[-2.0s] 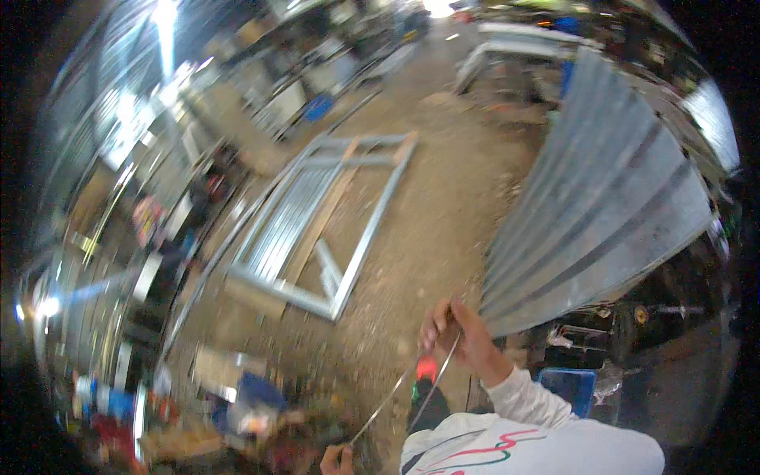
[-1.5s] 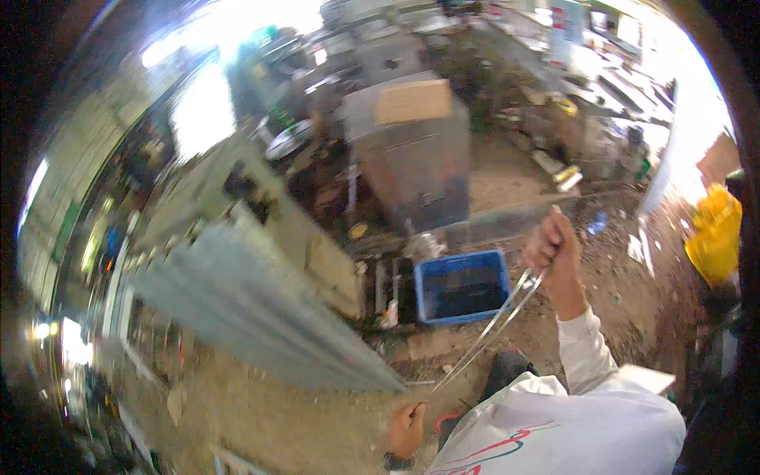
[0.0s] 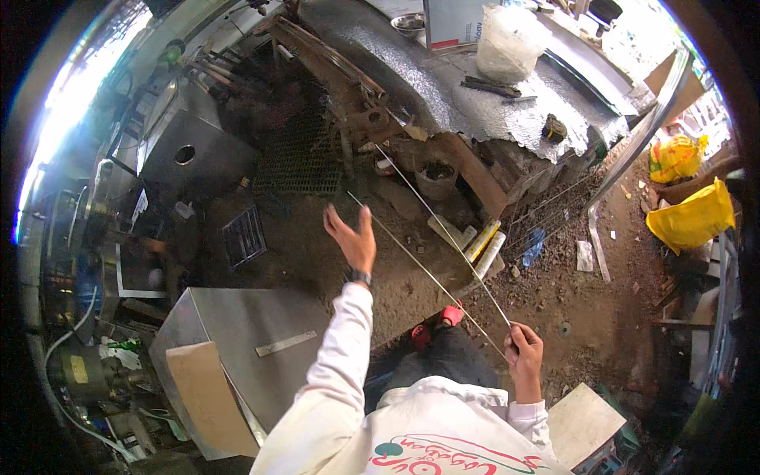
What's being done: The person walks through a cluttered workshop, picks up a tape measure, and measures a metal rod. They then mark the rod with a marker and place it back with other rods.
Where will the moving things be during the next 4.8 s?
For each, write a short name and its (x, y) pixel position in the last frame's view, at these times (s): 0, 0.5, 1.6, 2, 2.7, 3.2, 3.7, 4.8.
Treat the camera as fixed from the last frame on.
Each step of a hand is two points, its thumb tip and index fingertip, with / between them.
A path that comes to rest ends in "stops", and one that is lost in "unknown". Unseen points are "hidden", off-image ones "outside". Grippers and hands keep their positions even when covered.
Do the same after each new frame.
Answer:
U-shaped thin metal rod: (449, 240) (442, 244) (432, 233) (427, 229) (375, 164) (351, 128) (347, 122) hidden
left hand: (363, 207)/(324, 203) (349, 122)/(340, 123) (370, 70)/(352, 67) (372, 70)/(354, 66) (346, 108)/(325, 101) (335, 113)/(327, 116) (333, 102)/(328, 105) (306, 95)/(300, 95)
right hand: (516, 328)/(509, 324) (518, 339)/(511, 337) (493, 316)/(484, 314) (489, 312)/(480, 310) (416, 173)/(409, 176) (414, 130)/(406, 130) (393, 161)/(399, 160) (459, 165)/(457, 170)

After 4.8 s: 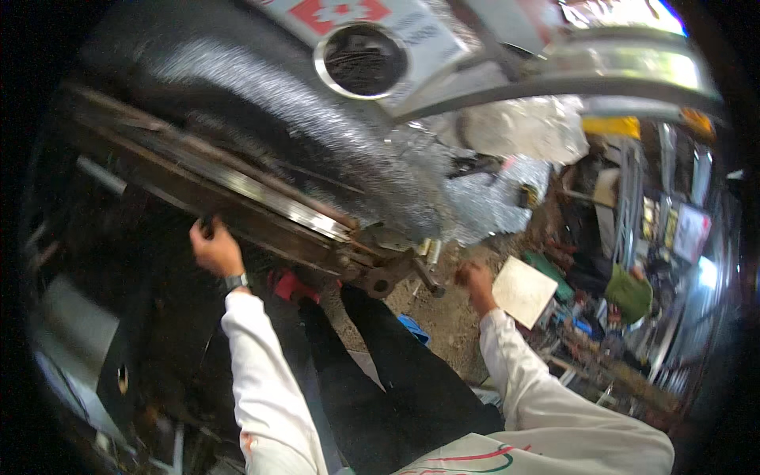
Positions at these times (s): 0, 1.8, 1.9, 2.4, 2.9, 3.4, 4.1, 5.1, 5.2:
U-shaped thin metal rod: hidden (196, 193) (197, 192) (199, 191) (221, 192) (217, 194) (221, 198) (278, 256) (281, 262)
marker pen: hidden hidden hidden (441, 194) (162, 153) (158, 150) (179, 168) (485, 264) (507, 242)
left hand: (218, 215)/(205, 215) (245, 192)/(221, 208) (244, 191)/(221, 208) (242, 187)/(212, 205) (263, 199)/(245, 212) (258, 205)/(242, 218) (260, 197)/(242, 212) (229, 225)/(232, 224) (235, 233)/(236, 234)
right hand: (463, 264)/(457, 263) (546, 184)/(547, 192) (544, 188)/(544, 194) (461, 204)/(453, 176) (157, 151)/(162, 139) (156, 154)/(158, 140) (194, 171)/(197, 160) (483, 252)/(477, 243) (508, 231)/(503, 222)

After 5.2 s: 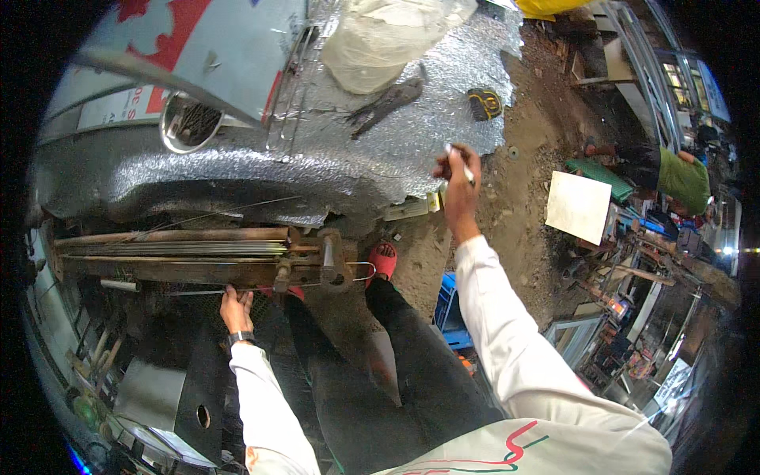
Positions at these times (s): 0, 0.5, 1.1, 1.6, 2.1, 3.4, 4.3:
U-shaped thin metal rod: (279, 287) (337, 283) (295, 280) (280, 284) (262, 289) (334, 284) (464, 212)
marker pen: (462, 165) (468, 108) (243, 264) (144, 266) (141, 265) (479, 141) (585, 242)
left hand: (227, 285)/(233, 283) (261, 285)/(271, 285) (258, 282)/(268, 280) (234, 293)/(246, 287) (235, 295)/(247, 288) (278, 283)/(287, 286) (383, 263)/(393, 262)
right hand: (457, 152)/(450, 144) (457, 99)/(455, 93) (231, 260)/(232, 243) (139, 266)/(139, 258) (137, 264)/(136, 258) (469, 125)/(471, 115) (566, 226)/(580, 217)

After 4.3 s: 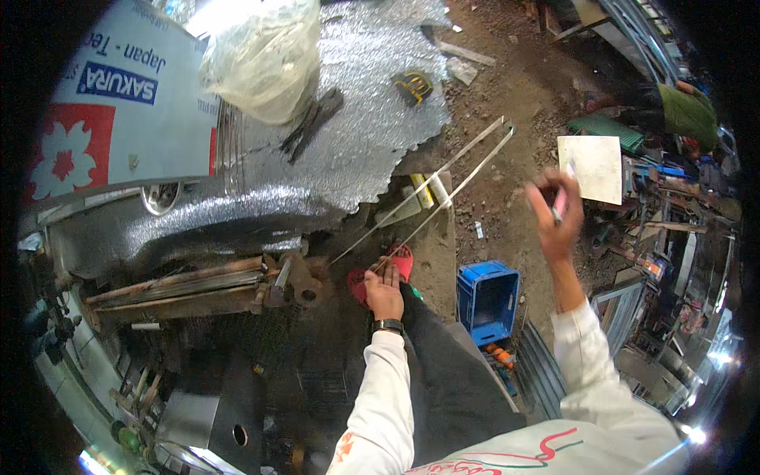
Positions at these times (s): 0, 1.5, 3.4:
marker pen: (560, 202) (676, 314) (599, 426)
left hand: (364, 271)/(374, 269) (680, 286)/(679, 281) (603, 424)/(602, 425)
right hand: (531, 189)/(546, 172) (680, 320)/(673, 307) (596, 431)/(599, 426)

